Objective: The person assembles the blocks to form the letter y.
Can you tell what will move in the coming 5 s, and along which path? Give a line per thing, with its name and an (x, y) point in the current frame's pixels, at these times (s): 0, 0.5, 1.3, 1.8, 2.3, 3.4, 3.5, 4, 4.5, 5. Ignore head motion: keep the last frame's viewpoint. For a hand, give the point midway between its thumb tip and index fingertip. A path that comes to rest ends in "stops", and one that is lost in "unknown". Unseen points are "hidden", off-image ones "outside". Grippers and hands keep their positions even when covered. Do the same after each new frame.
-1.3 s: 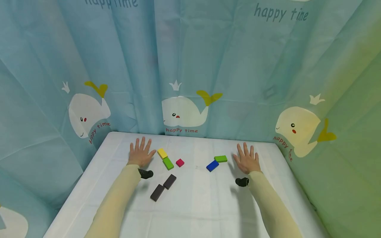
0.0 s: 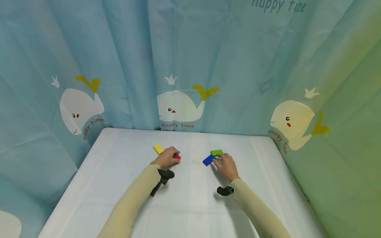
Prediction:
small red square block: (177, 157) (177, 157) (194, 155) (200, 161) (202, 163) stops
left hand: (187, 158) (187, 158) (203, 155) (210, 160) stops

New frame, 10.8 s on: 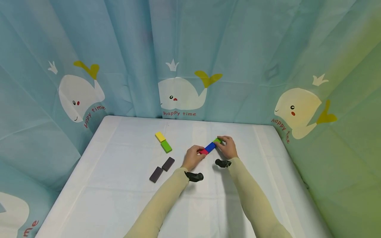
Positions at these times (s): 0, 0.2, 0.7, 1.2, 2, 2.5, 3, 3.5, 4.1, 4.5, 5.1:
green rectangular block: (166, 146) (166, 146) (166, 146) (166, 146) (166, 146) (166, 146) (166, 146) (167, 146) (174, 141) (185, 140) (193, 143)
left hand: (212, 152) (212, 152) (212, 152) (212, 152) (201, 143) (168, 139) (173, 145) (175, 145) (182, 141) (193, 139) (201, 142)

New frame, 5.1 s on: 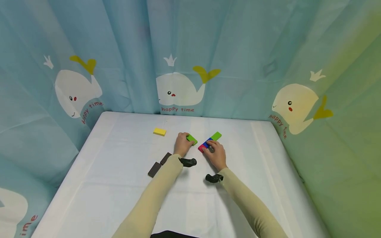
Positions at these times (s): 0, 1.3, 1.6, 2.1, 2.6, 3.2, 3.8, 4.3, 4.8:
left hand: (199, 138) (204, 140) (204, 140) (204, 141) (202, 139) (176, 125) (168, 129) (170, 130) (174, 130)

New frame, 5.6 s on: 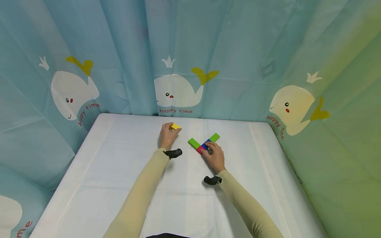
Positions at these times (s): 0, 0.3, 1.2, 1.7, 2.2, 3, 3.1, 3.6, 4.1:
yellow rectangular block: (176, 126) (181, 128) (185, 136) stops
left hand: (184, 126) (189, 128) (192, 134) stops

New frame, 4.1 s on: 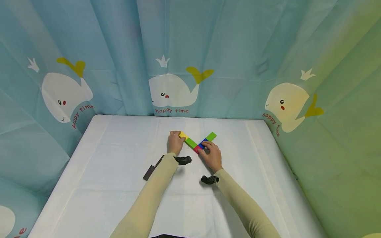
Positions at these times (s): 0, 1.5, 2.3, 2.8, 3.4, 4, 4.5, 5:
dark brown rectangular block: (160, 161) (160, 161) (171, 160) (180, 157) (189, 157) (192, 156) stops
left hand: (190, 135) (168, 157) (180, 160) (189, 158) (197, 156) (199, 156) stops

